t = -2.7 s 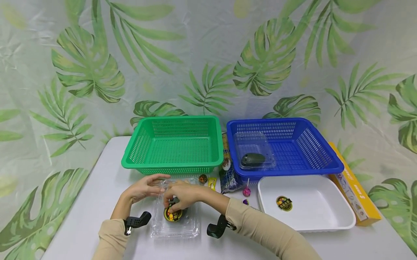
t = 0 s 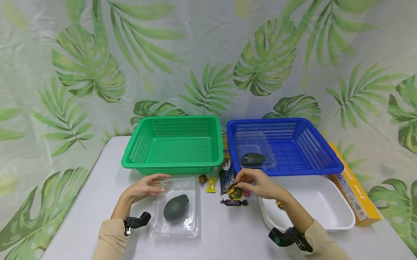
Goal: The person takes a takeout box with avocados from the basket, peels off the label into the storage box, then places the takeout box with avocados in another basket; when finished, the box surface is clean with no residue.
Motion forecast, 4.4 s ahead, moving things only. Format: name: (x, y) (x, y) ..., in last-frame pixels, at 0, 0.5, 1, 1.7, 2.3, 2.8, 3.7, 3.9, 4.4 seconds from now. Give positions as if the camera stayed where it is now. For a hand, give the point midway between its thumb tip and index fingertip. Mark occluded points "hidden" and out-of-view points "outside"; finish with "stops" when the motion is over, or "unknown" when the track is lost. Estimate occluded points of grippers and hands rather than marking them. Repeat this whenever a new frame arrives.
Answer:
round black and yellow label: (235, 192) (282, 188) (304, 195) stops
left hand: (171, 182) (171, 183) (171, 183) (171, 183) (171, 183) (171, 183) (169, 182) (167, 182) (168, 195)
right hand: (239, 184) (286, 182) (306, 188) (310, 190) (282, 186) (228, 199) (205, 208) (211, 203) (251, 171)

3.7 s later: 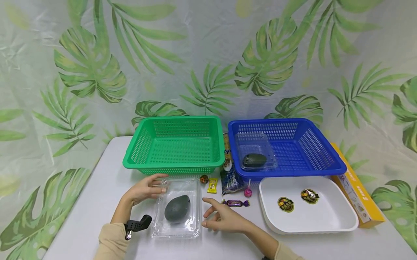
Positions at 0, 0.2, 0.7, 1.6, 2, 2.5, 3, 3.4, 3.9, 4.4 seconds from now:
clear takeout box with avocado: (177, 208) (177, 208) (179, 209) (182, 203) (192, 193) (226, 162) (260, 133) (282, 132) (295, 144) (295, 148)
left hand: (170, 182) (168, 183) (169, 195) (170, 192) (178, 180) (208, 153) (243, 129) (266, 129) (282, 138) (283, 138)
right hand: (206, 209) (212, 204) (253, 172) (332, 145) (335, 150) stops

